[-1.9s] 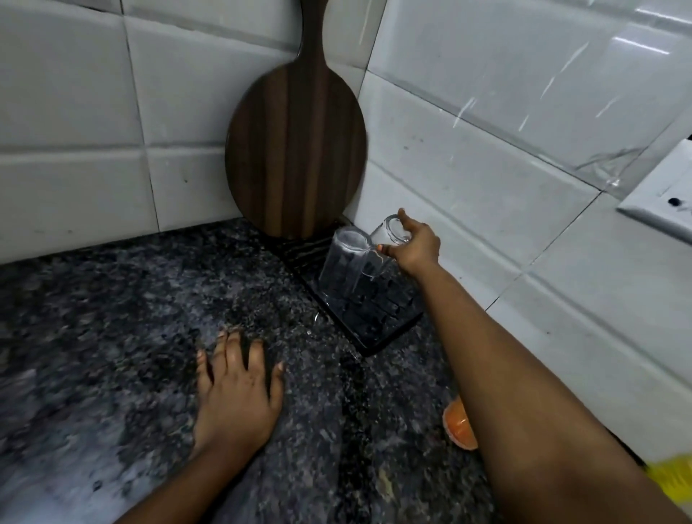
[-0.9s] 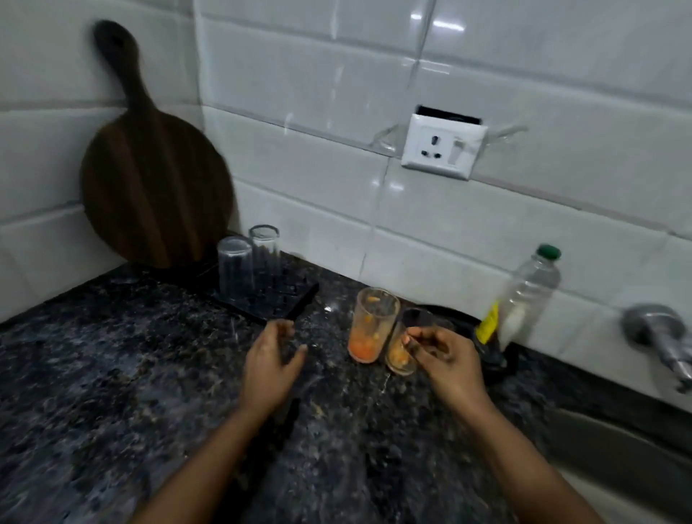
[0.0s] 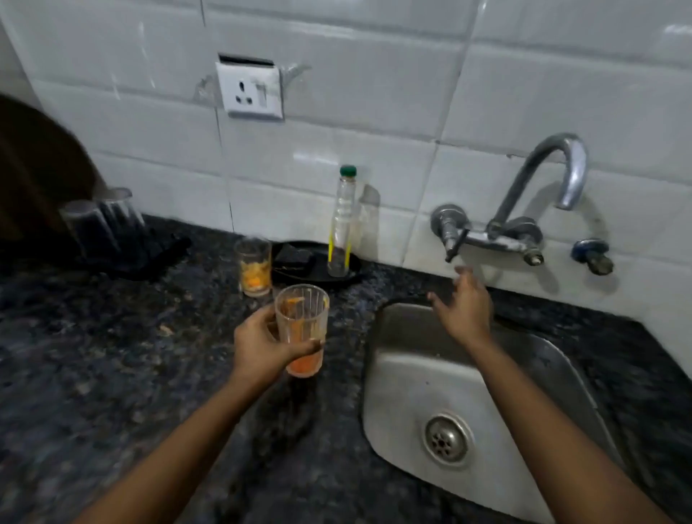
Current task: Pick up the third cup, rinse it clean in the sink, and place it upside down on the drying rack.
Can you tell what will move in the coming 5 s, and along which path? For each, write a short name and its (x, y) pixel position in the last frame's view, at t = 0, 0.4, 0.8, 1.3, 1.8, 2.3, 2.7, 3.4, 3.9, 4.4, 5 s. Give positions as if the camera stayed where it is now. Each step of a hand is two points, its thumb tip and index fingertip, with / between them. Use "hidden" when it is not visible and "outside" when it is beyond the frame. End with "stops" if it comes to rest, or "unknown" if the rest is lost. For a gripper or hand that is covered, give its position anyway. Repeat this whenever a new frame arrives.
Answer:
ribbed clear drinking glass: (303, 330) (412, 367) (422, 372) (481, 416) (511, 370) (511, 360) (527, 357) (504, 341) (498, 340) (514, 330) (504, 332)
left hand: (320, 346)/(297, 312) (426, 382)/(395, 339) (436, 389)/(405, 344) (505, 433)/(476, 401) (513, 399)/(513, 372) (524, 327)/(519, 337) (512, 302)/(508, 318) (519, 296)/(508, 318) (502, 291)/(501, 314) (485, 259)/(514, 277) (458, 297)/(483, 316)
right hand: (430, 295)/(456, 273) (449, 264)/(470, 228) (463, 268)/(458, 230) (473, 459)/(469, 405) (489, 404)/(506, 370) (522, 386)/(524, 333) (522, 377)/(515, 357) (491, 370)/(517, 311) (481, 375)/(506, 314) (491, 354)/(507, 316) (519, 340)/(514, 307)

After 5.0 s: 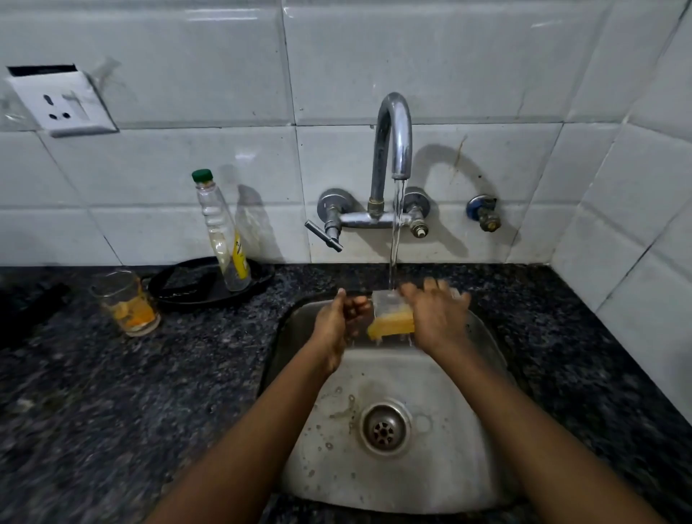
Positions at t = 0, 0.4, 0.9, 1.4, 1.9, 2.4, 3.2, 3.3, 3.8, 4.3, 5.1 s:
ribbed clear drinking glass: (396, 314) (403, 305) (386, 296) (407, 288) (402, 319) (399, 310) (396, 302) (401, 306) (400, 304) (396, 307) (379, 303)
left hand: (344, 289)/(370, 303) (367, 277)/(402, 297) (368, 341)/(396, 316) (401, 246)/(407, 271) (391, 253)/(389, 282) (400, 256)/(394, 283) (400, 251)/(395, 281) (394, 251)/(389, 276) (396, 247)/(386, 274) (395, 246)/(391, 267) (340, 275)/(360, 283)
right hand: (413, 319)/(404, 286) (418, 311)/(408, 274) (388, 323)/(394, 279) (397, 320)/(419, 268) (388, 343)/(399, 283) (384, 339)/(399, 303) (385, 344)/(414, 276) (385, 331)/(397, 300) (379, 324)/(384, 308) (370, 326)/(379, 307) (375, 337)/(393, 300)

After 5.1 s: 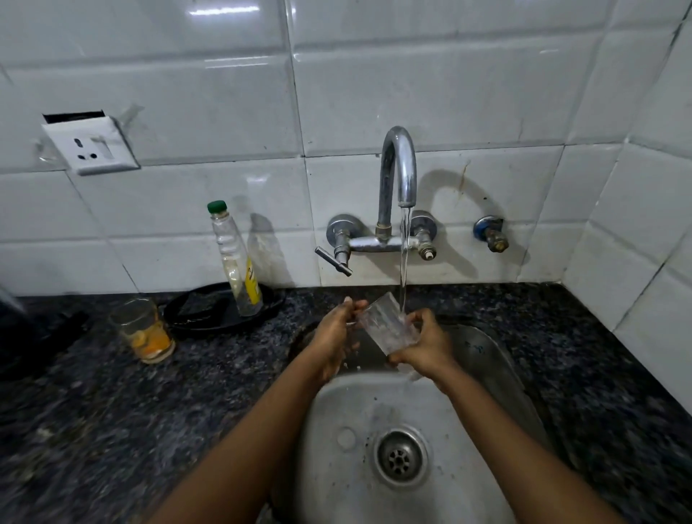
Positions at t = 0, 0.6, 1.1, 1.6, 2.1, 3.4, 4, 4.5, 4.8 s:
ribbed clear drinking glass: (389, 327) (379, 324) (414, 328) (423, 333) (420, 319) (372, 318) (358, 353) (140, 308) outside
left hand: (350, 300)/(370, 307) (342, 313)/(368, 326) (403, 326)/(403, 319) (388, 394)/(437, 334) (417, 273)/(399, 291) (343, 255)/(334, 246) (277, 388)/(271, 396) (12, 444)/(11, 462) outside
right hand: (387, 362)/(403, 324) (400, 281)/(401, 294) (426, 344)/(405, 348) (449, 299)/(431, 317) (424, 326)/(438, 317) (379, 332)/(380, 292) (335, 371)/(342, 302) (127, 336)/(138, 269) outside

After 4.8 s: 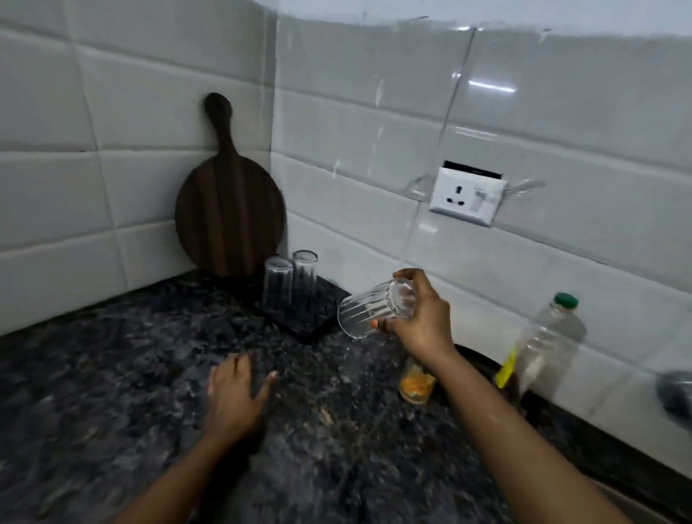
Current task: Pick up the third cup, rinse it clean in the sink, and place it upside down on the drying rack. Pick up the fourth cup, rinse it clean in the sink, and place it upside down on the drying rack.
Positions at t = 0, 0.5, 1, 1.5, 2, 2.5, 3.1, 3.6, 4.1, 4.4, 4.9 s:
ribbed clear drinking glass: (375, 308) (335, 289) (329, 286) (324, 292) stops
small clear drinking glass: (417, 380) (417, 380) (417, 380) (417, 380) (417, 380) (447, 403) outside outside outside outside outside
left hand: (274, 372)/(251, 370) (272, 369)/(257, 361) (273, 369)/(258, 362) (273, 373)/(258, 369) (399, 388)/(378, 350) (469, 430)/(445, 393) outside/(607, 517) outside outside outside outside
right hand: (371, 326)/(394, 281) (327, 293)/(338, 260) (322, 282)/(332, 251) (347, 283)/(351, 277) (501, 389)/(491, 389) (623, 490)/(633, 487) outside outside outside outside outside

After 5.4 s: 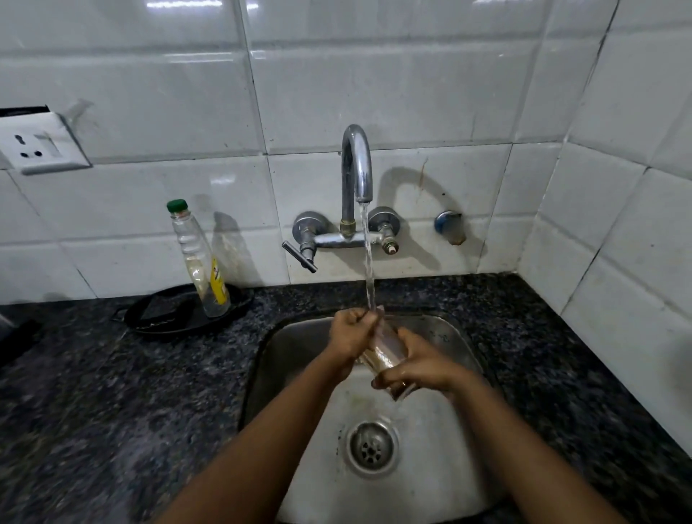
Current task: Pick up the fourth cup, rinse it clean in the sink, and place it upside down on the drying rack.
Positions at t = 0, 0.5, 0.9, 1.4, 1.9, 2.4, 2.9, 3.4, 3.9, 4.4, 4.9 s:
small clear drinking glass: (387, 352) (374, 347) (371, 343) (374, 326) (358, 300) (379, 319) (361, 297) (383, 291) (379, 310) (370, 318) (369, 304)
left hand: (380, 308)/(383, 323) (367, 297)/(366, 319) (373, 298)/(373, 320) (323, 277)/(345, 290) (313, 306)/(326, 316) (349, 321)/(368, 333) (363, 341)/(386, 303) (388, 301)/(405, 279) (365, 264)/(371, 290) (374, 266)/(370, 291) (373, 257)/(367, 278)
right hand: (373, 383)/(379, 345) (358, 378)/(368, 332) (359, 383)/(375, 332) (359, 357)/(370, 312) (351, 335)/(355, 288) (391, 314)/(377, 284) (373, 299)/(360, 268) (377, 313)/(382, 266) (366, 345)/(373, 286) (357, 355)/(368, 310) (355, 334)/(372, 294)

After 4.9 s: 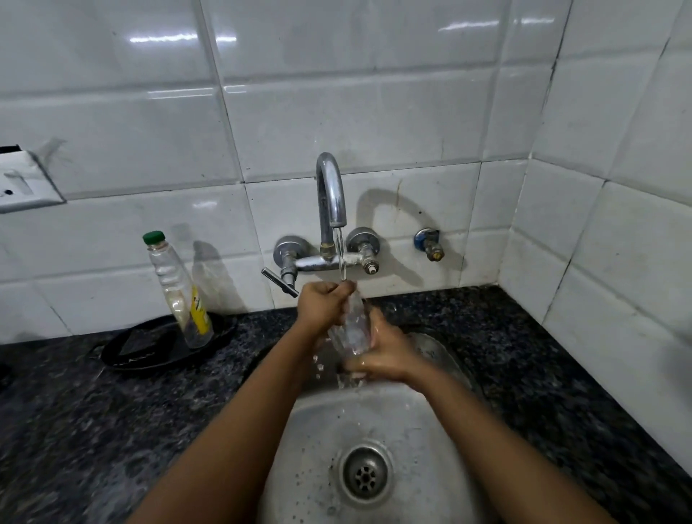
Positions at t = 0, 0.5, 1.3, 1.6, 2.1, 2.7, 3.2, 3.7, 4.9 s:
small clear drinking glass: (351, 326) (358, 327) (356, 319) (354, 324) (352, 325) (327, 320) (330, 331) (364, 327) (174, 358)
chrome tap lever handle: (280, 283) (280, 283) (280, 283) (280, 283) (280, 283) (280, 283) (279, 283) (281, 281) (241, 289)
left hand: (353, 279)/(347, 301) (355, 281)/(353, 303) (355, 276)/(357, 301) (345, 281)/(340, 301) (316, 265)/(337, 287) (267, 288)/(284, 301) (284, 269)/(278, 282) (286, 272)/(274, 279) (165, 460)/(169, 438)
right hand: (337, 359)/(354, 316) (349, 363)/(358, 328) (360, 351)/(370, 307) (339, 346)/(337, 332) (339, 360)/(363, 319) (327, 345)/(336, 304) (314, 319)/(323, 286) (384, 317)/(358, 333) (160, 379)/(183, 318)

